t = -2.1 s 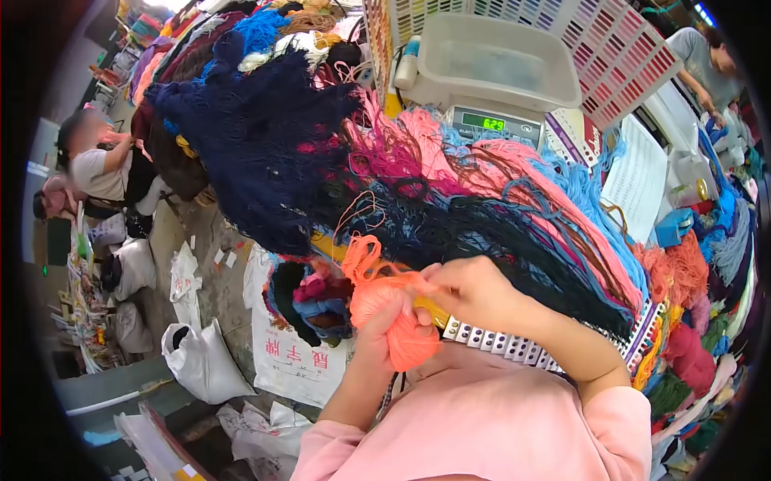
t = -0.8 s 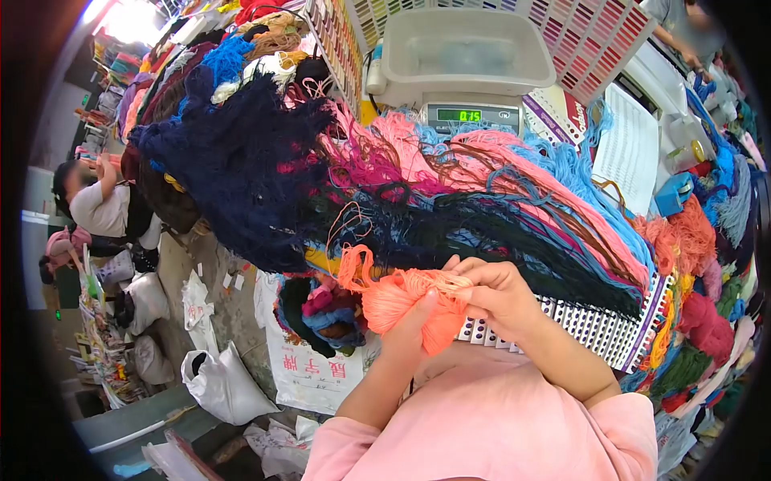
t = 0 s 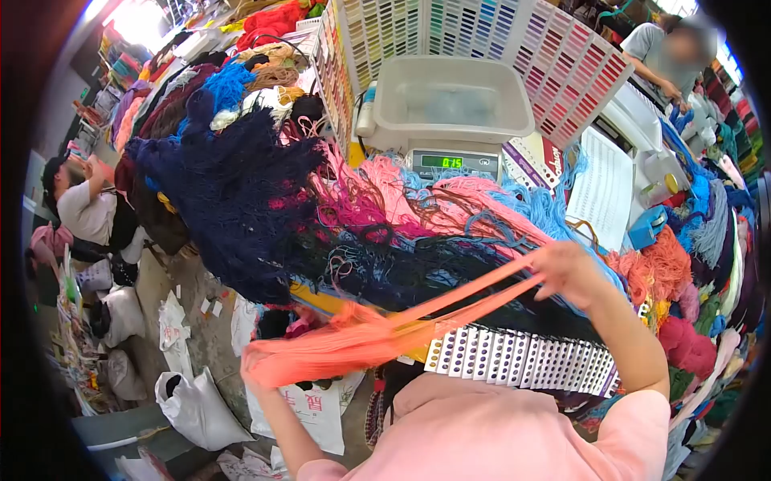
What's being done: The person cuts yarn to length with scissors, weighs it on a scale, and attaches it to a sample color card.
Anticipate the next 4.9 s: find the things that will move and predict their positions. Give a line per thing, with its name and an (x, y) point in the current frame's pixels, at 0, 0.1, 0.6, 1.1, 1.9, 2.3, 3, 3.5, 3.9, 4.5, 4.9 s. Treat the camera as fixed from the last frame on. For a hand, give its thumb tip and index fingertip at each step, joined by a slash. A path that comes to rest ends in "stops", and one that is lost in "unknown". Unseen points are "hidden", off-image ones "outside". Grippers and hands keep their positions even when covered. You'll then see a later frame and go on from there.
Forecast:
large coral yarn hank: (316, 354) (315, 358) (333, 350) (348, 339) (349, 338) (347, 339) (346, 338) (358, 341) (397, 334) (402, 349) (406, 344)
small coral yarn bundle: (464, 301) (475, 286) (449, 281) (450, 272) (454, 266) (455, 268) (454, 271) (455, 270) (458, 286) (453, 304) (454, 303)
left hand: (242, 349)/(247, 356) (235, 364)/(241, 365) (309, 324)/(312, 327) (335, 309)/(339, 312) (336, 311)/(340, 312) (337, 311)/(340, 311) (337, 310)/(341, 312) (343, 332)/(346, 340) (440, 333)/(447, 335) (461, 323)/(472, 311) (451, 316)/(460, 312)
right hand: (540, 263)/(531, 266) (575, 218)/(566, 223) (504, 190)/(502, 192) (498, 176)/(499, 180) (488, 178)/(504, 187) (485, 174)/(501, 187) (483, 176)/(497, 186) (507, 186)/(509, 180) (509, 275)/(492, 264) (485, 329)/(478, 309) (486, 321)/(479, 304)

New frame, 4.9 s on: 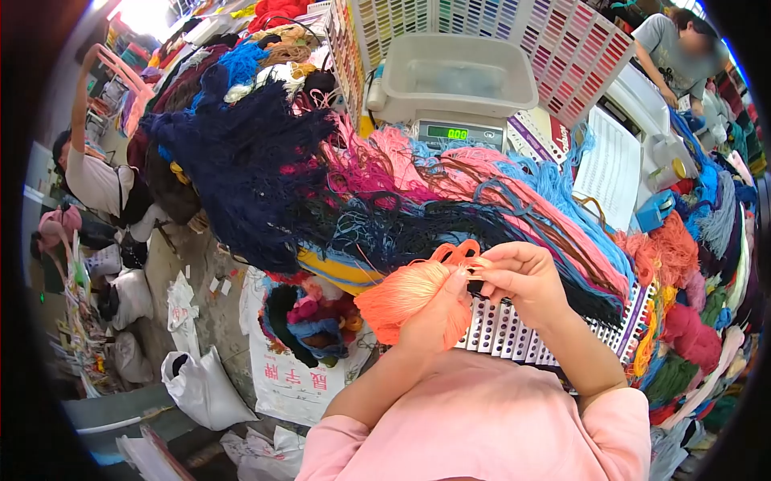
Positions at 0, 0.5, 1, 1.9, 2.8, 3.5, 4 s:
large coral yarn hank: (410, 301) (388, 305) (299, 336) (313, 331) (355, 303) (378, 284) (377, 283)
small coral yarn bundle: (458, 255) (465, 275) (524, 216) (445, 72) (458, 84) stops
left hand: (455, 272)/(465, 269) (386, 280)/(391, 282) (212, 366)/(212, 365) (278, 350)/(282, 348) (348, 280)/(360, 279) (393, 259)/(423, 246) (415, 269)/(430, 255)
right hand: (491, 275)/(484, 258) (531, 269)/(504, 244) (660, 122)/(658, 127) (495, 46)/(491, 42) (468, 218)/(466, 211) (428, 266)/(421, 265) (432, 267)/(424, 267)

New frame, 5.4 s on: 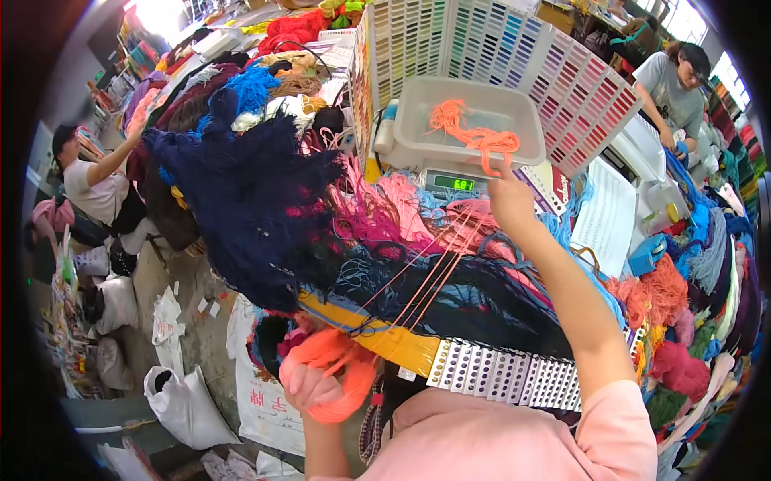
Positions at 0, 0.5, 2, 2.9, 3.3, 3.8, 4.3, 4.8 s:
large coral yarn hank: (330, 373) (346, 387) (312, 376) (312, 374) (347, 366) (382, 336) stops
small coral yarn bundle: (477, 136) (381, 311) (483, 265) (468, 111) (471, 126) stops
left hand: (293, 376)/(292, 390) (327, 363)/(338, 379) (238, 384)/(241, 396) (292, 386)/(297, 386) (347, 371)/(369, 361) (403, 310)/(425, 295) (420, 317)/(435, 299) (397, 314)/(427, 298)
right hand: (493, 196)/(494, 196) (417, 310)/(401, 289) (606, 180)/(603, 181) (506, 88)/(505, 88) (467, 255)/(469, 246) (439, 318)/(436, 312) stops

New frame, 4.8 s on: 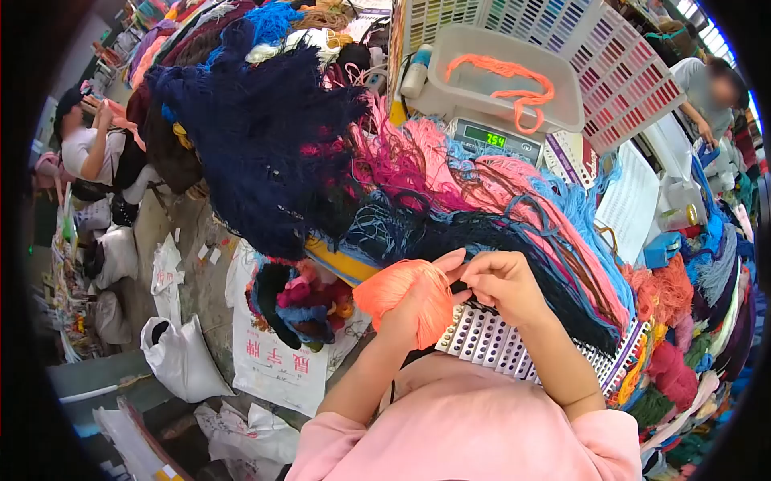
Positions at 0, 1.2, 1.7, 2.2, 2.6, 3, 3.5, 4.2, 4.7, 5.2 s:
large coral yarn hank: (404, 298) (408, 290) (334, 335) (391, 351) (415, 349) (429, 345) (455, 341) (446, 329) (406, 328) (302, 338)
small coral yarn bundle: (512, 82) (512, 82) (493, 150) (406, 224) (407, 227) (413, 228) (428, 226) (419, 224) (411, 233) (505, 230)
left hand: (425, 271)/(455, 255) (449, 277)/(461, 282) (301, 329)/(305, 345) (379, 313)/(391, 338) (424, 320)/(440, 336) (431, 309)/(448, 321) (459, 316)/(502, 289) (480, 318)/(492, 302) (402, 305)/(418, 311) (217, 366)/(228, 363)
right hand: (470, 278)/(465, 280) (498, 269)/(497, 272) (455, 280)/(448, 281) (448, 299)/(406, 269) (476, 310)/(434, 264) (475, 326)/(476, 259) (496, 328)/(490, 324) (507, 320)/(495, 317) (512, 317)/(499, 319) (661, 121)/(664, 134)

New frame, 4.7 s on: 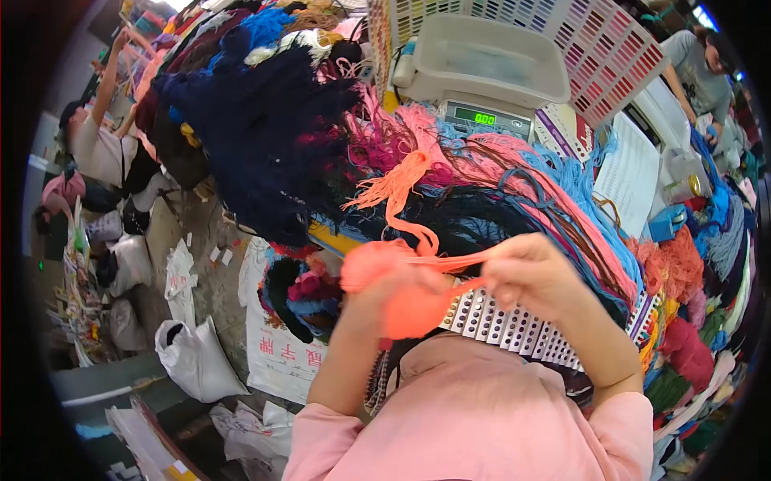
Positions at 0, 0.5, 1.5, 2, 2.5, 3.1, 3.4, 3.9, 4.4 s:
large coral yarn hank: (395, 289) (311, 327) (333, 327) (276, 334) (230, 347) (366, 281) (372, 279) (404, 246) (395, 251)
small coral yarn bundle: (400, 202) (503, 208) (539, 58) (508, 69) (508, 69) (508, 69) (506, 67) (491, 111) (488, 109)
left hand: (389, 265)/(406, 271) (227, 356)/(239, 353) (273, 338)/(274, 345) (205, 350)/(204, 351) (204, 331)/(213, 342) (383, 272)/(400, 265) (410, 277)/(424, 275) (458, 209)/(469, 210) (423, 216)/(432, 213)
right hand: (496, 269)/(484, 273) (644, 81)/(647, 93) outside (444, 315)/(431, 299) (339, 179)/(334, 163) (500, 157)/(500, 150) (491, 125)/(495, 126) (474, 223)/(469, 223) (484, 215)/(476, 217)

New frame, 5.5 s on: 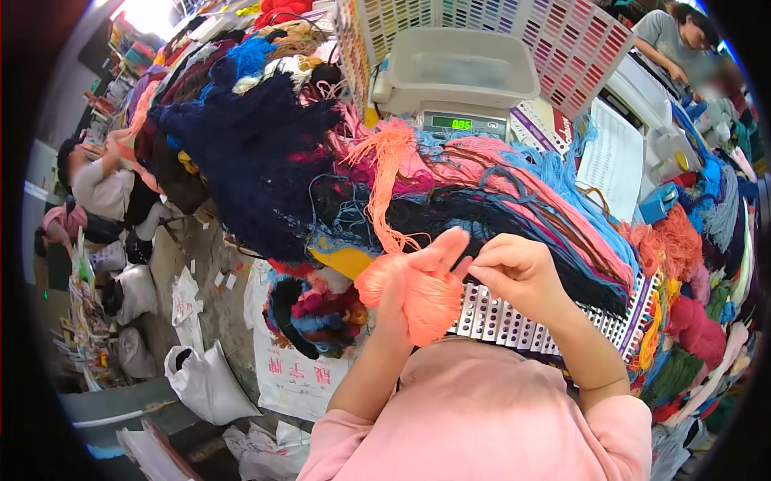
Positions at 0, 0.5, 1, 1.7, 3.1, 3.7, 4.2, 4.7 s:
large coral yarn hank: (412, 296) (422, 287) (418, 280) (320, 317) (366, 269) (383, 263) stops
small coral yarn bundle: (384, 180) (393, 180) (387, 180) (453, 229) (464, 74) stops
left hand: (396, 267)/(438, 255) (463, 276)/(470, 245) (447, 271)/(456, 247) (227, 342)/(230, 347) (390, 250)/(410, 238) (421, 238)/(442, 224) (404, 241)/(435, 231) (399, 246)/(434, 235)
right hand: (473, 276)/(468, 268) (483, 270)/(477, 271) (475, 270)/(472, 274) (581, 136)/(582, 142) (473, 191)/(473, 186) (436, 248)/(429, 249) (441, 249)/(436, 251) (430, 257)/(426, 254)

